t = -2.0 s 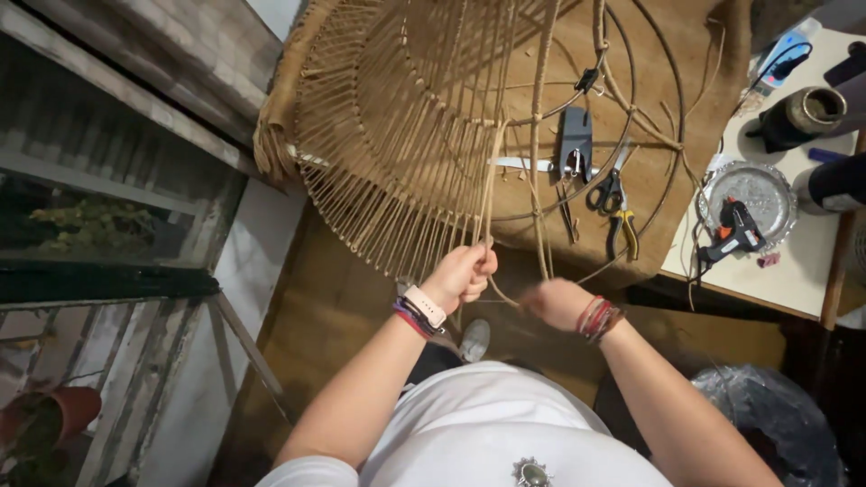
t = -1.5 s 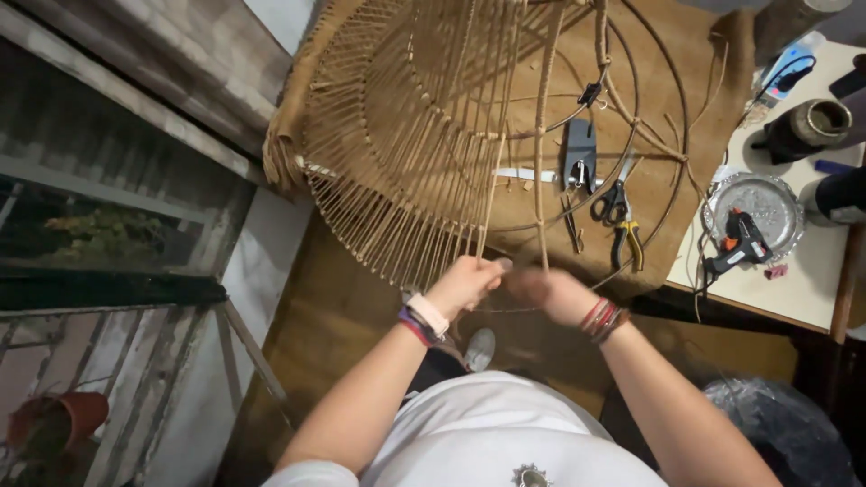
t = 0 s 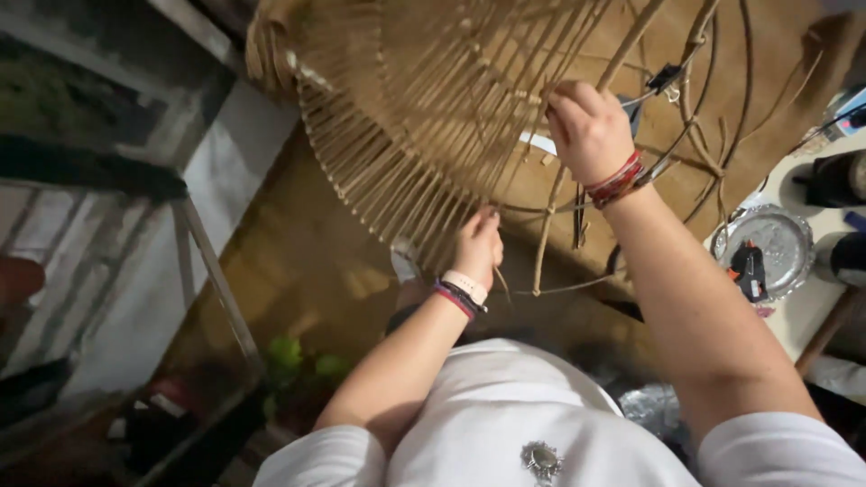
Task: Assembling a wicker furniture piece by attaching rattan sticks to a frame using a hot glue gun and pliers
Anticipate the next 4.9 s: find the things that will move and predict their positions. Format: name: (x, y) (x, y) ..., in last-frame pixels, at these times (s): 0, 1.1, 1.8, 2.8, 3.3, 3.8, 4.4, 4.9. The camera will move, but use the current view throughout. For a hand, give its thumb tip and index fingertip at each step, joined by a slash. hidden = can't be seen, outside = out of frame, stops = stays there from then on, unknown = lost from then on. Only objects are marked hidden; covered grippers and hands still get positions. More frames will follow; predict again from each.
long tan weaving cord: (511, 183) (528, 181) (506, 339) (492, 306) (485, 276) (490, 254) (492, 267) (491, 318)
left hand: (496, 216)/(498, 222) (502, 195)/(510, 188) (484, 266)/(494, 271) (485, 307)/(472, 314) (475, 289)/(477, 307) (473, 287)/(465, 309) (473, 288)/(462, 288) (485, 298)/(500, 316)
right hand: (550, 111)/(546, 104) (516, 186)/(515, 189) (599, 294)/(578, 296) (507, 273)/(494, 279) (495, 320)/(494, 323) (489, 250)/(481, 258) (522, 204)/(510, 213) (479, 358)/(469, 359)

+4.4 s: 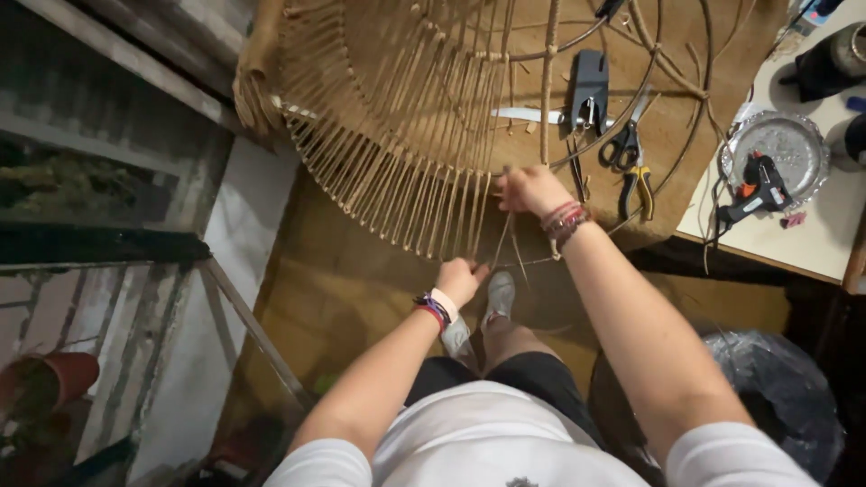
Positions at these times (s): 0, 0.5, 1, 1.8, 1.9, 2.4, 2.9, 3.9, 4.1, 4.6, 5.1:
long tan weaving cord: (501, 241) (508, 284) (517, 273) (524, 277) (481, 262) (495, 257) (509, 268) (478, 263) (501, 277) (515, 270) (510, 269)
left hand: (490, 270)/(479, 274) (498, 267)/(518, 282) (496, 279)/(489, 281) (491, 278)/(496, 286) (489, 271)/(506, 282) (490, 292)/(485, 293) (488, 295)/(482, 298) (490, 291)/(490, 295) (503, 285)/(502, 302) stops
right hand: (509, 168)/(502, 181) (506, 324)/(497, 328) (567, 225)/(545, 232) (521, 176)/(510, 197) (503, 298)/(500, 310) (529, 239)/(526, 265) (552, 256)/(536, 274) (559, 262)/(550, 280) (523, 324)/(512, 318) (525, 310)/(517, 311) (522, 304)/(514, 305)

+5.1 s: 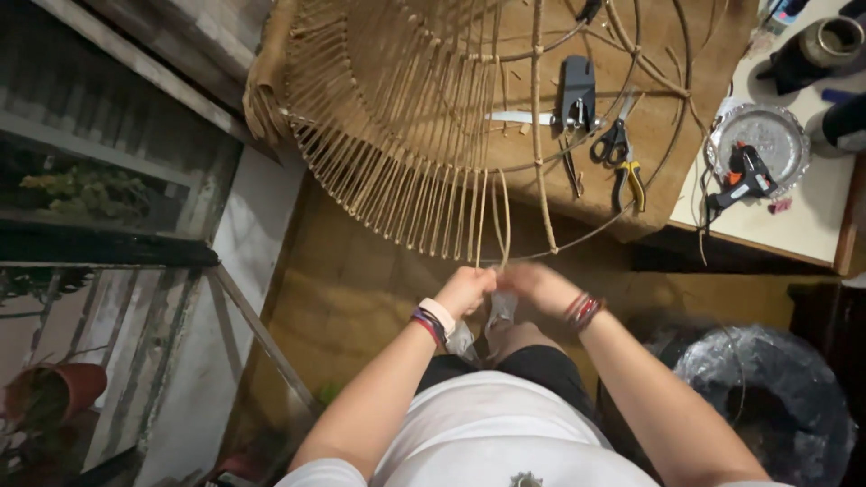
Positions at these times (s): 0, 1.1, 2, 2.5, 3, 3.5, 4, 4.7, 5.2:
long tan weaving cord: (503, 252) (479, 273) (474, 231) (476, 278) (499, 307) (480, 289) (483, 286) (505, 316) (489, 301)
left hand: (494, 270)/(492, 287) (474, 271)/(483, 265) (475, 222)/(470, 213) (475, 287)/(488, 292) (492, 299)/(481, 300) (490, 302)/(481, 301) (496, 297)/(495, 303) (498, 310)/(484, 312) (493, 306)/(492, 310)
right hand: (515, 282)/(508, 284) (534, 261)/(524, 256) (476, 236)/(475, 239) (524, 341)/(518, 346) (506, 312)/(496, 303) (534, 315)/(520, 309) (513, 312)/(502, 315) (526, 316)/(509, 298) (530, 323)/(516, 320)

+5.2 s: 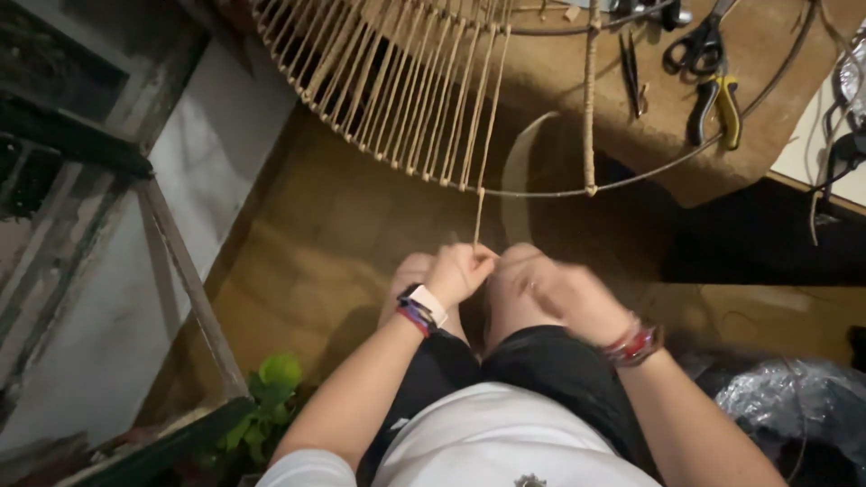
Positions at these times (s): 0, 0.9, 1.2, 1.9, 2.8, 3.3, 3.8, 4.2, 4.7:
long tan weaving cord: (487, 249) (497, 287) (485, 241) (514, 273) (473, 239) (475, 229) (476, 148) (513, 34) outside
left hand: (492, 260)/(489, 267) (492, 247)/(474, 278) (488, 258)/(487, 265) (493, 267)/(474, 267) (484, 252)/(477, 265) (473, 251)/(492, 250) (475, 146)/(464, 142) (499, 53)/(500, 38) outside
right hand: (546, 282)/(524, 279) (527, 306)/(522, 301) (544, 285)/(530, 294) (540, 259)/(519, 237) (534, 269)/(512, 264) (518, 298)/(508, 266) (481, 156)/(476, 172) (535, 12)/(526, 35) (536, 73)/(518, 78)

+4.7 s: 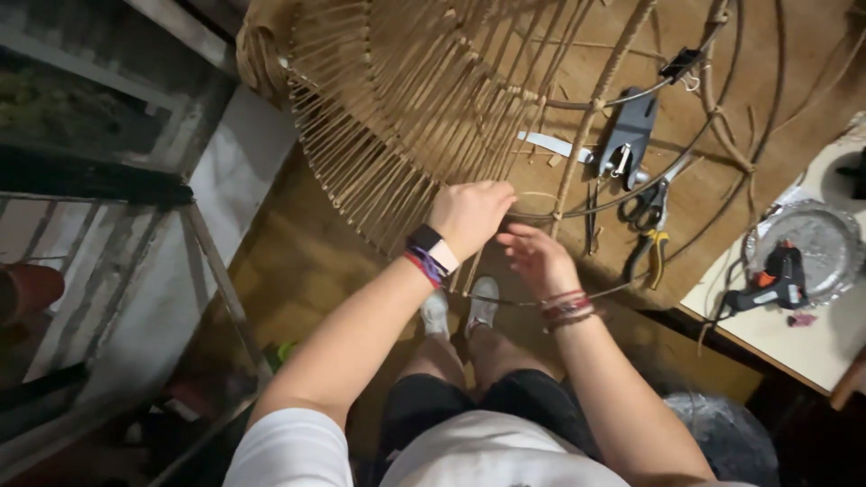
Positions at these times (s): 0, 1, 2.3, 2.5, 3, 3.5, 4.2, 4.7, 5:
long tan weaving cord: (530, 195) (487, 306) (480, 314) (492, 294) (512, 282) (512, 295) (494, 316) (488, 330) (500, 317)
left hand: (506, 199)/(506, 204) (481, 328)/(468, 303) (479, 294)/(494, 305) (487, 292)/(482, 320) (495, 304)/(484, 320) (499, 306)/(476, 322) (483, 309)/(477, 312) (490, 295)/(496, 315) (487, 306)/(465, 301)
right hand: (523, 233)/(511, 225) (533, 287)/(508, 274) (509, 305)/(497, 316) (480, 351)/(474, 348) (524, 349)/(522, 345) (521, 329)/(501, 317) (526, 326)/(511, 332) (505, 350)/(505, 355) (544, 290)/(515, 273)

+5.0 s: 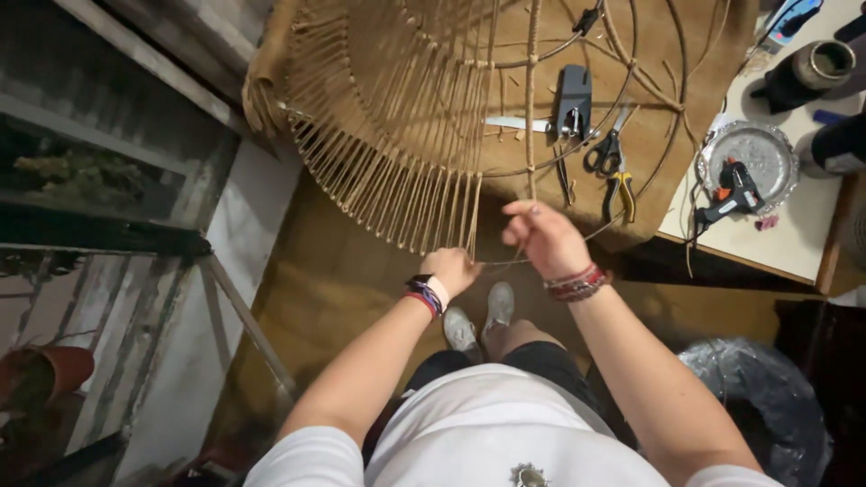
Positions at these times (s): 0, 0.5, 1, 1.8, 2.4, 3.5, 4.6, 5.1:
long tan weaving cord: (498, 264) (504, 245) (508, 266) (476, 245) (511, 187) (514, 56) (535, 228) (515, 205)
left hand: (486, 264)/(467, 268) (484, 262)/(471, 267) (489, 268)/(480, 272) (493, 263)/(478, 273) (502, 235)/(485, 201) (501, 46)/(508, 39) (489, 198)/(494, 213) (498, 203)/(503, 225)
right hand: (525, 219)/(499, 215) (536, 181)/(515, 178) (521, 215)/(508, 221) (513, 238)/(493, 224) (550, 158)/(542, 159) (517, 50)/(513, 59) (535, 134)/(526, 162) (528, 215)/(536, 201)

